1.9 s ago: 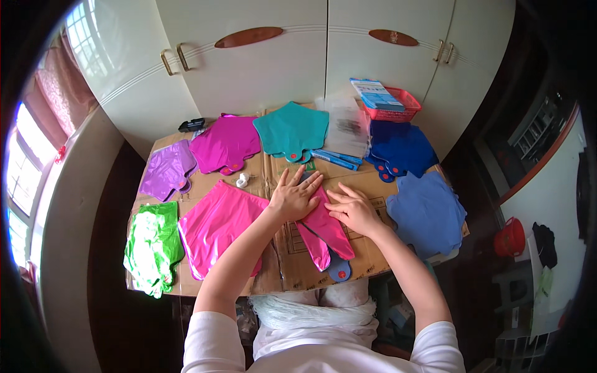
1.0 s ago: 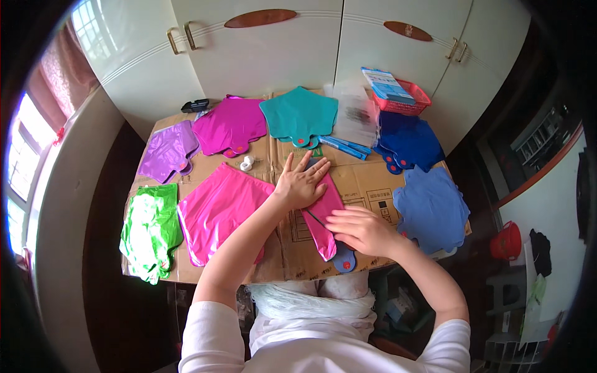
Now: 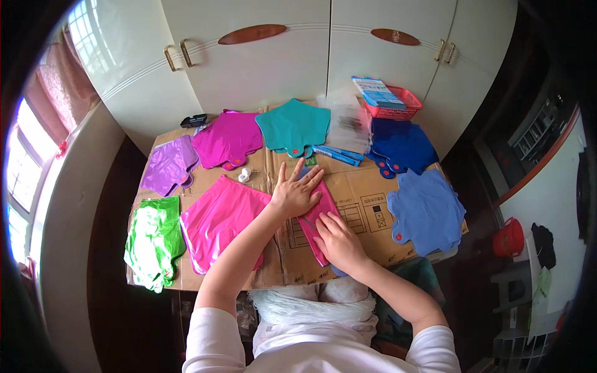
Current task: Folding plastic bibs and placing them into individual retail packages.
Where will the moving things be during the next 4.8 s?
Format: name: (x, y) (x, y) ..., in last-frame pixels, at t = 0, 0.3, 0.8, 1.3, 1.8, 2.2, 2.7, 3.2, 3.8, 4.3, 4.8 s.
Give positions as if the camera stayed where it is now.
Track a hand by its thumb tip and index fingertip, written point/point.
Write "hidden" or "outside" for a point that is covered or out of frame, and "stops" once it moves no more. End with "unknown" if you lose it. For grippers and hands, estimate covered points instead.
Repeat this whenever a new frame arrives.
pink and blue foil bundle: (318, 214) (316, 216) (315, 212) (314, 210) (314, 214) (318, 223) (327, 230) (325, 232) (330, 237) (330, 244) (330, 246)
left hand: (319, 194)/(320, 168) (316, 195)/(312, 168) (299, 201)/(279, 181) (303, 221)/(290, 212) (302, 223)/(295, 212) (302, 225)/(303, 215) (300, 231)/(316, 215) (300, 236)/(314, 217) (301, 237)/(316, 219) (308, 260)/(319, 224) (309, 269)/(325, 234)
right hand: (317, 238)/(319, 221) (324, 241)/(319, 223) (326, 242)/(318, 225) (323, 242)/(315, 224) (321, 241)/(314, 224) (321, 239)/(312, 223) (320, 241)/(316, 229) (331, 253)/(328, 229) (332, 264)/(327, 254) (367, 260)/(359, 257) (339, 227)/(327, 222)

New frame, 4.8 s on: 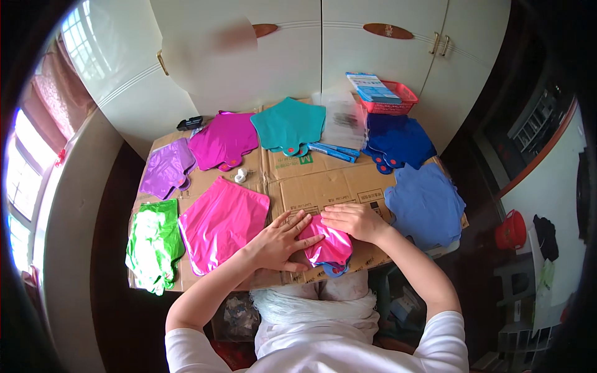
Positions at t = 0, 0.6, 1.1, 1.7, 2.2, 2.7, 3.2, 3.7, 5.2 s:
pink and blue foil bundle: (328, 244) (327, 245) (326, 258) (317, 208) (308, 188) stops
left hand: (308, 268)/(323, 232) (309, 269)/(322, 233) (313, 290)/(318, 247) (301, 212)/(298, 201) (289, 187)/(291, 186) (287, 189)/(288, 188) (289, 190)/(290, 191) (285, 191)/(289, 187) (285, 187)/(285, 178)
right hand: (337, 224)/(325, 220) (342, 241)/(330, 234) (347, 271)/(333, 251) (331, 208)/(340, 208) (321, 181)/(318, 182) (321, 185)/(325, 174) (320, 191)/(318, 198) (327, 182)/(317, 172) (325, 182)/(322, 176)

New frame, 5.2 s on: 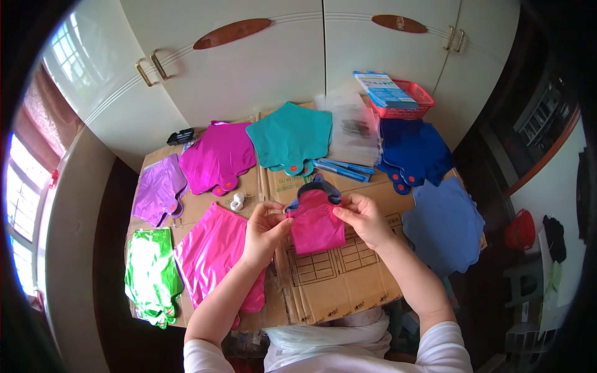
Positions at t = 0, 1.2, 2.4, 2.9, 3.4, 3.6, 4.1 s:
pink and blue foil bundle: (315, 222) (328, 197) (314, 218) (312, 222) (291, 205) stops
left hand: (288, 218)/(289, 206) (299, 226)/(297, 226) (291, 218)/(297, 214) (287, 216)/(292, 210) (259, 205)/(263, 198) stops
right hand: (335, 210)/(332, 202) (352, 194)/(353, 185) (335, 205)/(334, 202) (333, 211)/(331, 207) (322, 224)/(326, 219) (323, 224)/(327, 222) (326, 224)/(326, 223)

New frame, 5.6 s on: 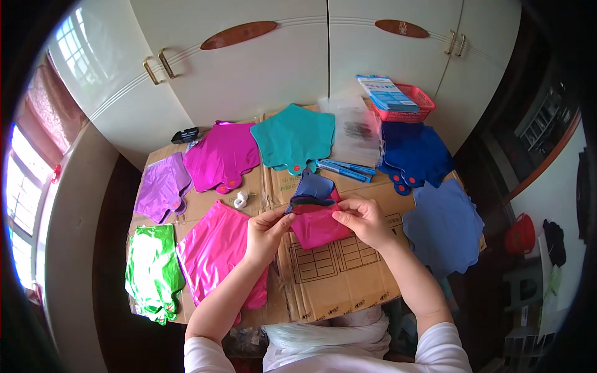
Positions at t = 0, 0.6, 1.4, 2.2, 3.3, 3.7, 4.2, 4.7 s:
pink and blue foil bundle: (316, 216) (318, 222) (318, 223) (321, 233) (327, 248) stops
left hand: (292, 217)/(295, 208) (294, 219)/(297, 212) (295, 220)/(296, 211) (302, 223)/(305, 221) (305, 248)/(305, 246) (295, 251)/(303, 238) (327, 289)/(326, 257) (324, 292)/(320, 253)
right hand: (335, 214)/(332, 213) (341, 214)/(331, 194) (339, 208)/(335, 203) (335, 215)/(335, 215) (336, 227)/(325, 219) (337, 237)/(333, 228) (342, 240)/(331, 228) (339, 242)/(330, 229)

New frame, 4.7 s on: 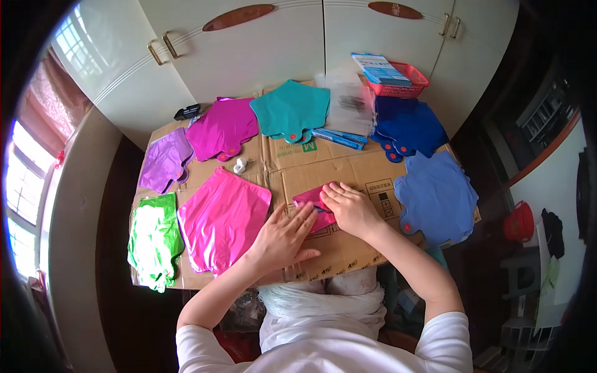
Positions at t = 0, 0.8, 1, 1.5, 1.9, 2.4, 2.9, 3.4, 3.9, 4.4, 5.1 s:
pink and blue foil bundle: (317, 208) (328, 242) (336, 254) (334, 214) (318, 225) (317, 247) (315, 250) (313, 252) (312, 253) (311, 252) (318, 232)
blue and gray packaging card: (338, 140) (339, 144) (336, 141) (307, 245) (318, 216) stops
left hand: (318, 253)/(313, 214) (328, 152)/(331, 147) (325, 157)/(328, 153) (280, 269)/(286, 260) (281, 271)/(277, 266) (292, 248)/(291, 240) (285, 244)/(295, 234) (286, 239)/(296, 234) (282, 238)/(294, 232) (284, 237)/(291, 233) (275, 249)/(270, 230)
right hand: (332, 205)/(324, 193) (328, 277)/(336, 232) (343, 281)/(345, 246) (343, 196)/(343, 201) (328, 213)/(328, 202) (322, 256)/(319, 235) (324, 253)/(318, 249) (318, 257)/(319, 254) (319, 257)/(324, 255) (317, 258)/(322, 256) (329, 240)/(331, 234)

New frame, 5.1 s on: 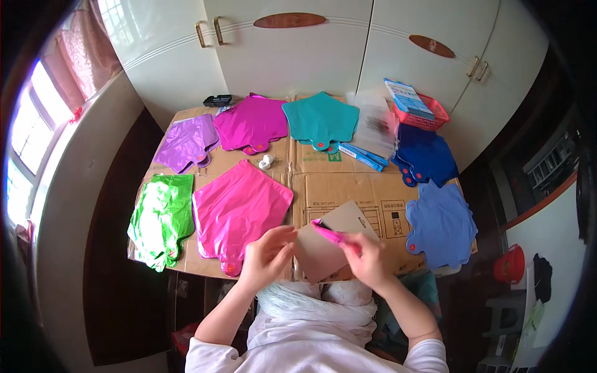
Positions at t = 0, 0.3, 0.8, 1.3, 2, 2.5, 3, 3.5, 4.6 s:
blue and gray packaging card: (334, 244) (334, 242) (343, 237) (338, 240) (337, 241) (339, 241) (332, 234) stops
small white ribbon roll: (268, 159) (268, 159) (268, 159) (268, 159) (268, 159) (268, 159) (268, 159) (285, 147) hidden
left hand: (291, 246)/(290, 226) (296, 275)/(303, 257) (310, 278)/(315, 252) (322, 281)/(326, 251) (317, 297)/(334, 260) (320, 293)/(336, 259) (335, 296)/(341, 256) (333, 294)/(342, 254) (332, 293)/(342, 258)
right hand: (343, 246)/(346, 240) (332, 241)/(334, 223) (332, 248)/(330, 220) (332, 246)/(329, 223) unknown

